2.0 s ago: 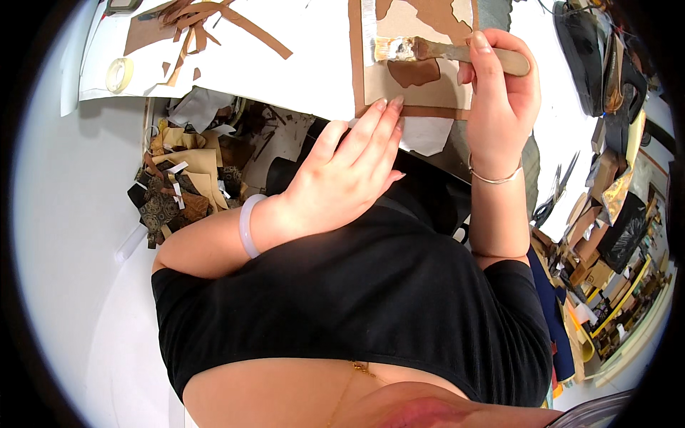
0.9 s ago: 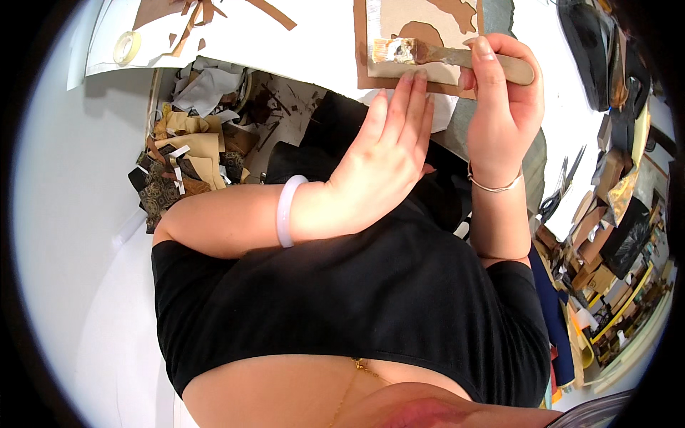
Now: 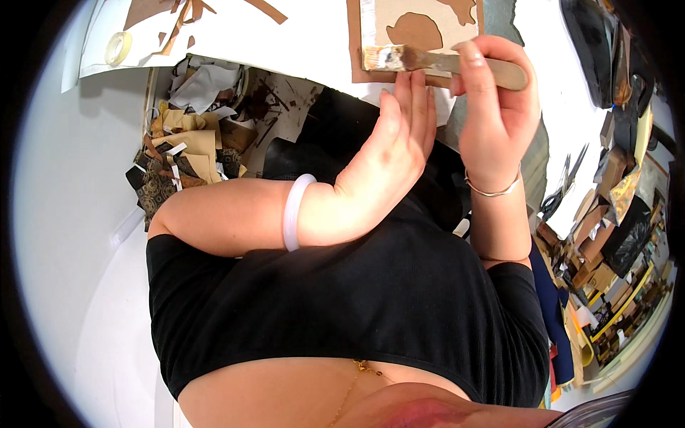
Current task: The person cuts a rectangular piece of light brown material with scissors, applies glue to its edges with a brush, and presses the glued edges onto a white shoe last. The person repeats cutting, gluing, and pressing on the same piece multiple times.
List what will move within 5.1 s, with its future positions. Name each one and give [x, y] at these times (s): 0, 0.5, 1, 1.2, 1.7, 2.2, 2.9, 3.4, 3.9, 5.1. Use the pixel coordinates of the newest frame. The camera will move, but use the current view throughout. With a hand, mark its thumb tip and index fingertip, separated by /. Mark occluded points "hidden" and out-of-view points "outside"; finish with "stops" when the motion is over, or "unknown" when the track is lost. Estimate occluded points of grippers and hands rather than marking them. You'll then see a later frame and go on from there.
wooden-handled glue brush: [441, 64] [445, 57] hidden outside stops
brown leather panel with beige cut-out backing: [415, 15] [415, 15] [415, 15] [415, 15] [411, 39] [394, 97] [555, 92] [521, 45] [438, 49] outside
left hand: [408, 142]/[418, 90] [408, 142]/[414, 90] [404, 160]/[412, 98] [389, 170]/[397, 130] [379, 112]/[386, 119] [295, 104]/[306, 86] [474, 34]/[501, 6] [465, 77]/[472, 71] [405, 93]/[391, 76] [358, 41]/outside
right hand: [465, 54]/[470, 44] [465, 46]/[468, 39] outside outside outside [500, 44]/[482, 26] [564, 180]/[552, 135] [474, 165]/[452, 138] unknown

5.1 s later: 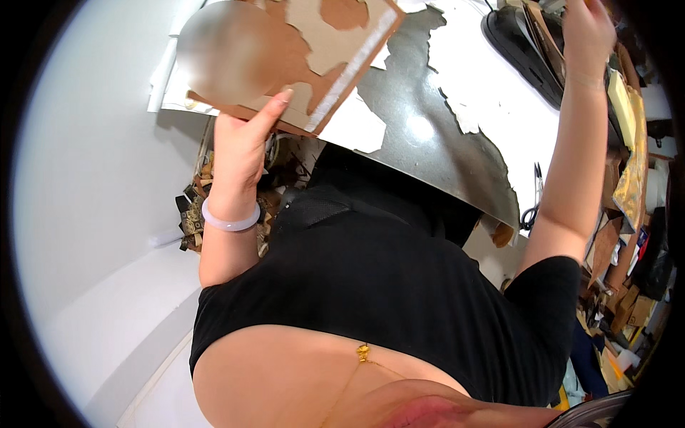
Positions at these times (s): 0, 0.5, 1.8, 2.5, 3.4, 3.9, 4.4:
brown leather panel with beige cut-out backing: [300, 51] outside outside outside outside outside outside
yellow-handled heating tool: hidden [470, 73] [499, 75] [504, 75] [490, 30] outside outside
left hand: [284, 98]/[273, 74] outside outside [500, 8]/outside outside outside outside
right hand: outside [494, 102]/[452, 88] [521, 109]/[484, 97] [526, 108]/[490, 97] [509, 54]/[500, 48] outside outside

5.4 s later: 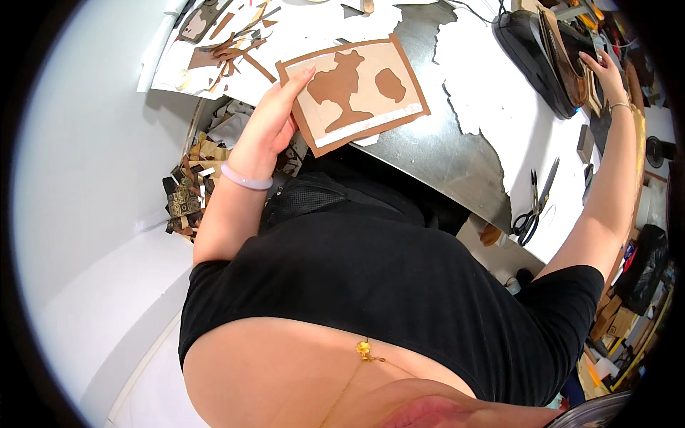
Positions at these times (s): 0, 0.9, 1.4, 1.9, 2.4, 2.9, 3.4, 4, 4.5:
brown leather panel with beige cut-out backing: [355, 93] [466, 84] [466, 123] [492, 134] [534, 152] [529, 141] [516, 106] [513, 113] [502, 89]
black cordless clothes iron: [554, 59] hidden hidden hidden hidden hidden [438, 161] [427, 166] [444, 162]
left hand: [311, 72]/[318, 72] outside [392, 131]/[392, 78] [427, 112]/[422, 78] [455, 111]/[450, 62] [456, 131]/[454, 87] [462, 141]/[455, 113] [441, 79]/[438, 37] [413, 66]/[405, 32]

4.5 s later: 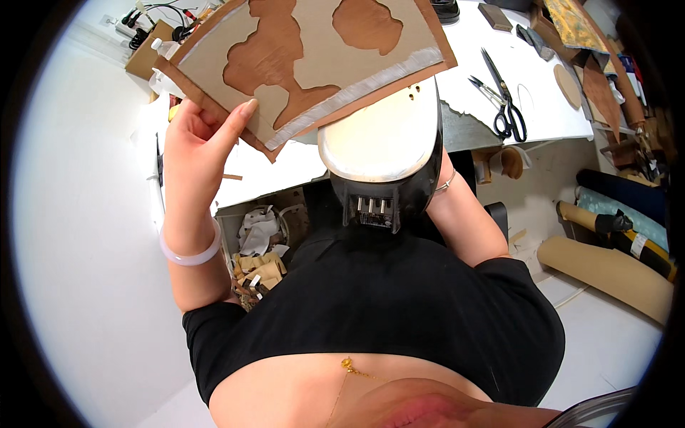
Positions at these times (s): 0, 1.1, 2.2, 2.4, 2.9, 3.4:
brown leather panel with beige cut-out backing: [310, 59] [321, 70] [325, 54] [342, 62] [332, 54] [349, 62]
black cordless clothes iron: [380, 137] [393, 114] [391, 131] [390, 143] [386, 132] [381, 122]
left hand: [246, 105]/[236, 94] [261, 140]/[245, 117] [257, 94]/[252, 77] [285, 97]/[282, 74] [298, 101]/[279, 79] [321, 115]/[309, 96]
right hand: [416, 86]/[370, 84] [413, 98]/[373, 92] [396, 97]/[365, 88] [384, 95]/[355, 86] unknown

